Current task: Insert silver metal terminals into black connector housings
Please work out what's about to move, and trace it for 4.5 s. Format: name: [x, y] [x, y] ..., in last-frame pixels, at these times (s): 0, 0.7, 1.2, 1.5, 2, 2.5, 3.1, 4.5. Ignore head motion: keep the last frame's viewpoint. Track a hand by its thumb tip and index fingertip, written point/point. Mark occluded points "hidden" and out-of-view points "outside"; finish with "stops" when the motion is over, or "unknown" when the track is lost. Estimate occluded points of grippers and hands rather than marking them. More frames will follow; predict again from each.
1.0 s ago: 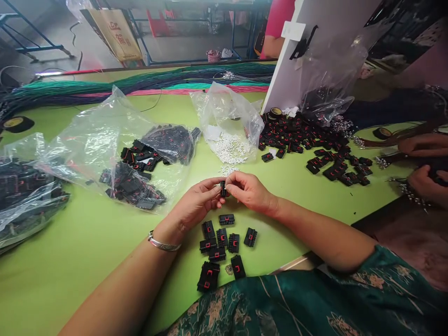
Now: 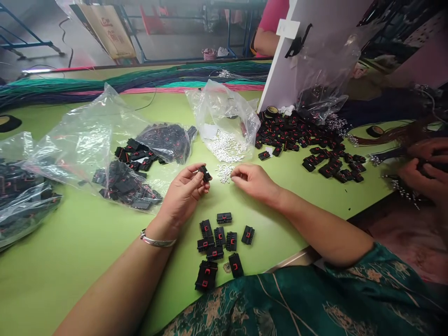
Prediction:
black connector housing with red clip: [205, 175] [215, 180] [220, 185] stops
left hand: [206, 174]/[205, 165] [217, 180]/[218, 172] [222, 185]/[224, 175] [224, 187]/[225, 178] [222, 186]/[222, 177] [224, 188]/[224, 179] [222, 186]/[221, 177] [228, 191]/[226, 182]
right hand: [235, 176]/[233, 179] [230, 178]/[230, 182] [226, 182]/[227, 186] [224, 186]/[227, 185] [224, 185]/[226, 186] [226, 185]/[227, 187] [224, 182]/[225, 185] [229, 189]/[231, 190]

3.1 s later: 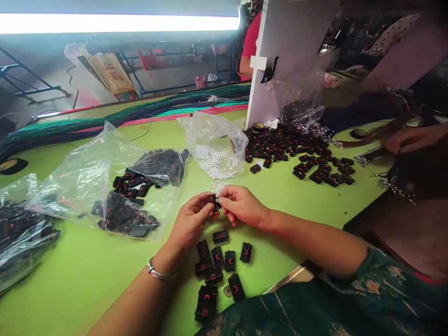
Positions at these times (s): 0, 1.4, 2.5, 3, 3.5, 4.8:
black connector housing with red clip: [214, 203] [216, 205] [215, 203] [218, 205] [216, 227] [218, 243]
left hand: [215, 204]/[214, 194] [222, 208]/[219, 199] [216, 206]/[214, 197] [221, 210]/[218, 200] [158, 186]/[161, 178] [201, 193]/[200, 187]
right hand: [218, 199]/[219, 202] [223, 205]/[225, 206] [219, 203]/[219, 205] [223, 204]/[225, 206] [214, 225]/[222, 228] [232, 189]/[230, 192]

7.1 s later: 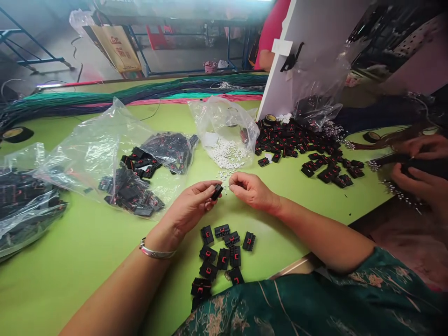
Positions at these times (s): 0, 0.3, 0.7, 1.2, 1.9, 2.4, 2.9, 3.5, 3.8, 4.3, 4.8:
left hand: [218, 187]/[222, 183] [222, 190]/[223, 187] [223, 191]/[223, 188] [221, 195]/[221, 190] [212, 183]/[212, 179] [223, 191]/[223, 185] [225, 192]/[225, 188] [224, 192]/[222, 186] [222, 189]/[223, 180] [226, 194]/[225, 185] [230, 196]/[228, 188]
right hand: [231, 187]/[233, 190] [227, 194]/[229, 197] [228, 194]/[230, 197] [220, 198]/[228, 192] [242, 214]/[241, 213] [232, 189]/[230, 193] [226, 191]/[226, 194] [223, 194]/[224, 189] [226, 190]/[227, 192] [227, 193]/[229, 196] [230, 196]/[233, 198]

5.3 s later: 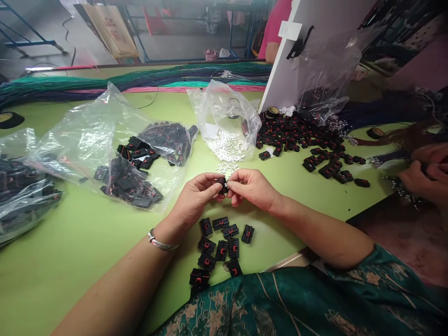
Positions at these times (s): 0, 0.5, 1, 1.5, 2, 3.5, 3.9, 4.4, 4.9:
black connector housing with red clip: [222, 186] [221, 185] [225, 185] [224, 184] [224, 186] [224, 185] [224, 187] [221, 214] [216, 216]
left hand: [224, 184]/[224, 177] [225, 184]/[222, 179] [226, 189]/[225, 179] [227, 187]/[224, 177] [231, 190]/[225, 181] [225, 187]/[221, 178] [230, 193]/[226, 183] [166, 163]/[167, 162] [173, 170]/[176, 163]
right hand: [225, 185]/[229, 188] [225, 188]/[230, 189] [227, 185]/[231, 187] [226, 183]/[229, 186] [229, 186]/[232, 187] [226, 181]/[227, 186] [229, 186]/[232, 189] [219, 213]/[220, 215] [240, 177]/[236, 180]

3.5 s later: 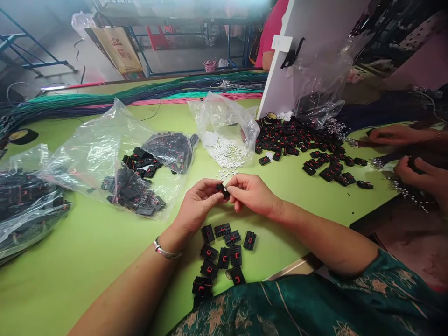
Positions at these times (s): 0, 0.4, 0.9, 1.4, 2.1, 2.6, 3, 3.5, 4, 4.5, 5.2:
black connector housing with red clip: [223, 191] [223, 193] [221, 220] [217, 223] stops
black connector housing with red clip: hidden hidden hidden [170, 175] [209, 180] [220, 188] [223, 190] [219, 189] [220, 191] [222, 194] [209, 182]
left hand: [224, 194]/[220, 184] [229, 199]/[225, 189] [167, 172]/[169, 171] [174, 178]/[177, 171] [213, 188]/[210, 172] [223, 197]/[222, 179] [226, 200]/[225, 181] [226, 201]/[223, 183] [227, 201]/[220, 185] [227, 202]/[224, 189] [217, 189]/[207, 175]
right hand: [226, 188]/[227, 193] [228, 192]/[232, 195] [220, 219]/[221, 222] [239, 183]/[236, 186] [231, 186]/[230, 188] [229, 184]/[230, 188] [228, 188]/[228, 191] [224, 189]/[228, 185] [225, 191]/[226, 192] [228, 195]/[229, 195] [241, 187]/[238, 192]

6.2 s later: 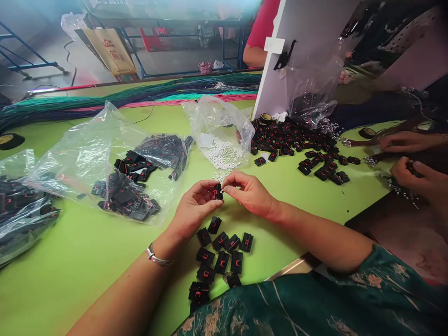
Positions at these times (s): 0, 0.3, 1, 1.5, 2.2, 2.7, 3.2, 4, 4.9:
black connector housing with red clip: [218, 191] [218, 193] [219, 193] [219, 190] [219, 193] [218, 194] [218, 194] [218, 192] [222, 210]
left hand: [224, 202]/[218, 185] [224, 203]/[218, 186] [226, 202]/[220, 186] [222, 196]/[219, 183] [224, 199]/[219, 187] [221, 199]/[220, 189] [223, 199]/[218, 189] [222, 197]/[217, 187] [169, 172]/[170, 177]
right hand: [224, 187]/[223, 189] [224, 188]/[223, 191] [221, 191]/[222, 193] [221, 192]/[222, 192] [223, 192]/[224, 193] [224, 193]/[225, 195] [224, 194]/[226, 195] [222, 194]/[224, 195] [216, 207]/[225, 212]

